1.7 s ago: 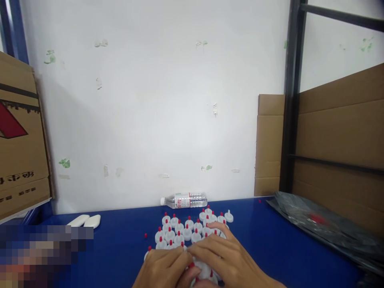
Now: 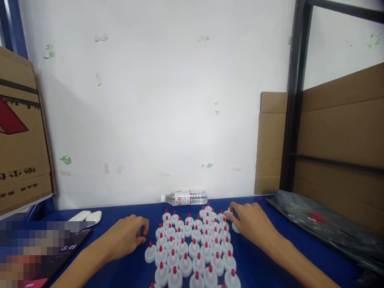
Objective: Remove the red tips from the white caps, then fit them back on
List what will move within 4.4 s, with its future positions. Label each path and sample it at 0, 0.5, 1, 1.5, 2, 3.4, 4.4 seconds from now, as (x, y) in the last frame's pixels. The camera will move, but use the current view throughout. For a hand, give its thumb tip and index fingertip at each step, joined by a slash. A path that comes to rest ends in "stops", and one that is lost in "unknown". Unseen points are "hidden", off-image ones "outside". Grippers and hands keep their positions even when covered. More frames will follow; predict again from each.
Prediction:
white nozzle cap: (151, 254) (150, 254) (176, 231) (192, 247) (231, 203) hidden (239, 221)
white nozzle cap: (161, 242) (161, 242) (161, 242) (161, 242) (161, 242) (161, 242) (199, 253)
left hand: (140, 238)/(145, 239) (157, 232)/(144, 244) (172, 231)/(169, 239) (184, 257)/(184, 276) (147, 205)/(150, 210) (159, 223)/(163, 222) (186, 253)/(192, 256)
right hand: (229, 211)/(233, 214) (225, 204)/(229, 211) (208, 235)/(199, 220) (196, 259)/(195, 250) (225, 201)/(228, 202) (233, 202)/(234, 209) (195, 273)/(189, 246)

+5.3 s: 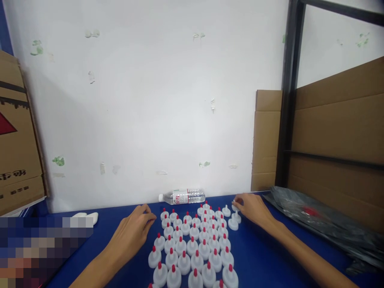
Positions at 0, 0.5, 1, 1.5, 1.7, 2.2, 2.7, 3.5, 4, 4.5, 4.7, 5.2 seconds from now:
white nozzle cap: (160, 242) (160, 242) (159, 242) (200, 245) (202, 260) (208, 227) (241, 204) (244, 212) (247, 218) stops
white nozzle cap: (154, 258) (154, 258) (154, 258) (154, 258) (154, 258) (154, 258) (154, 258) (153, 258) (193, 252) (220, 200) (236, 188) (243, 197)
left hand: (148, 218)/(156, 221) (150, 229)/(153, 233) (162, 228)/(158, 239) (184, 250)/(195, 246) (191, 261)/(197, 256) (171, 233)/(168, 251) (156, 228)/(161, 231) (157, 243)/(144, 257) (184, 249)/(184, 258) (161, 214)/(149, 236) (155, 224)/(147, 235) (155, 243)/(144, 254)
right hand: (232, 200)/(237, 202) (229, 199)/(236, 203) (230, 188)/(232, 199) (194, 272)/(190, 230) (192, 284)/(191, 249) (209, 227)/(203, 221) (240, 201)/(241, 204) (227, 199)/(232, 207) (187, 270)/(184, 236) (220, 202)/(215, 197) (233, 189)/(231, 187) (241, 195)/(243, 197)

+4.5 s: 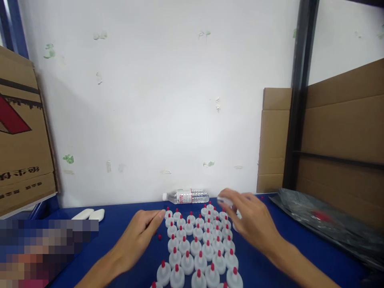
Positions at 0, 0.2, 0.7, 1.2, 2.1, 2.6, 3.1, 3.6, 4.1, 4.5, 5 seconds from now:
white nozzle cap: (226, 201) (242, 189) (249, 199) (248, 213) stops
white nozzle cap: (164, 274) (164, 274) (164, 274) (164, 274) (200, 256) (198, 249) (229, 201) (248, 222) (252, 233) stops
white nozzle cap: hidden hidden (156, 287) (156, 287) (156, 287) (156, 287) (156, 287) (156, 287) (156, 287) (152, 286) (189, 242)
left hand: (165, 213)/(153, 234) (159, 223)/(151, 233) (159, 241)/(149, 251) (168, 252)/(147, 258) (193, 251)/(187, 262) (197, 243)/(178, 264) (172, 225)/(159, 241) (161, 241)/(156, 249) (167, 237)/(152, 247) (156, 282)/outside (186, 245)/(178, 253)
right hand: (225, 203)/(220, 198) (238, 190)/(237, 188) (247, 197)/(248, 199) (244, 202)/(250, 205) (193, 268)/(191, 251) (193, 266)/(193, 250) (229, 201)/(224, 199) (249, 216)/(249, 218) (239, 206)/(243, 211) (232, 207)/(236, 214) (194, 276)/(189, 234)

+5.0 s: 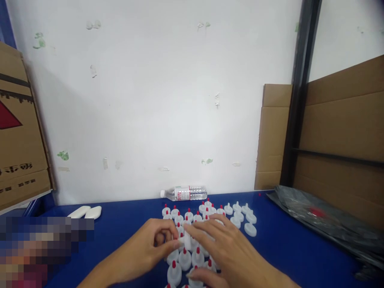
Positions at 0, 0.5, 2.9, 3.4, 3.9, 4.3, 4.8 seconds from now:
white nozzle cap: (187, 238) (194, 250) (269, 262) stops
white nozzle cap: hidden hidden (153, 285) (187, 242) (235, 198) (241, 211) (239, 234)
left hand: (183, 242)/(175, 250) (193, 242)/(171, 268) outside (182, 236)/(165, 260) (163, 237)/(161, 244) (159, 247)/(158, 249) (163, 237)/(158, 239)
right hand: (190, 273)/(186, 231) (196, 258)/(190, 249) unknown

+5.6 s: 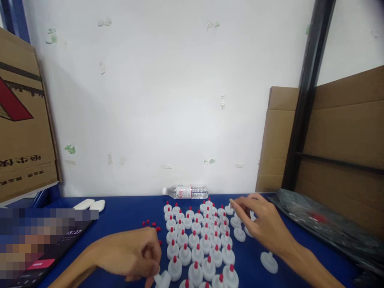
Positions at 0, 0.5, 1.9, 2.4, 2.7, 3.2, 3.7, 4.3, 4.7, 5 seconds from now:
white nozzle cap: (162, 279) (206, 253) (243, 238) (245, 250) stops
white nozzle cap: (175, 268) (175, 268) (175, 268) (175, 268) (178, 273) (188, 249) (209, 244) (246, 214) (246, 225) (249, 229)
left hand: (152, 279)/outside (196, 258)/(200, 255) (161, 241)/(154, 244) (171, 237)/(160, 242) (182, 263)/(171, 272) (183, 248)/(182, 256) (185, 257)/(181, 277) (175, 248)/(159, 268) (168, 253)/(155, 265) (179, 238)/(169, 250)
right hand: (232, 204)/(234, 213) (208, 287)/(205, 249) (234, 234)/(246, 234) (230, 216)/(237, 225) (227, 218)/(239, 231) (223, 241)/(215, 220) (212, 250)/(205, 236) (241, 213)/(247, 218) (243, 225)/(250, 230) (236, 205)/(240, 215)

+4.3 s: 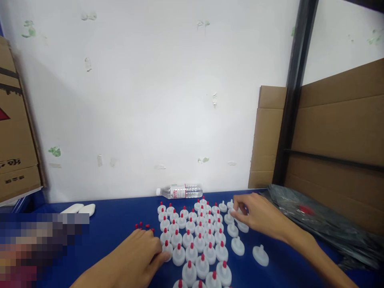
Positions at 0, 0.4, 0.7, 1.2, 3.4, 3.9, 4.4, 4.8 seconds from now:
white nozzle cap: (239, 210) (239, 222) (242, 225) stops
white nozzle cap: (167, 250) (167, 250) (167, 252) (189, 244) (248, 212) (244, 213) stops
left hand: (169, 249)/(153, 271) (161, 255)/(148, 268) (172, 239)/(163, 251) (183, 243)/(181, 250) unknown
right hand: (233, 210)/(239, 214) (236, 222)/(243, 226) (228, 202)/(232, 211) (205, 263)/(198, 226) (249, 208)/(251, 213) (247, 207)/(251, 213) (246, 206)/(249, 211) (241, 200)/(244, 205)

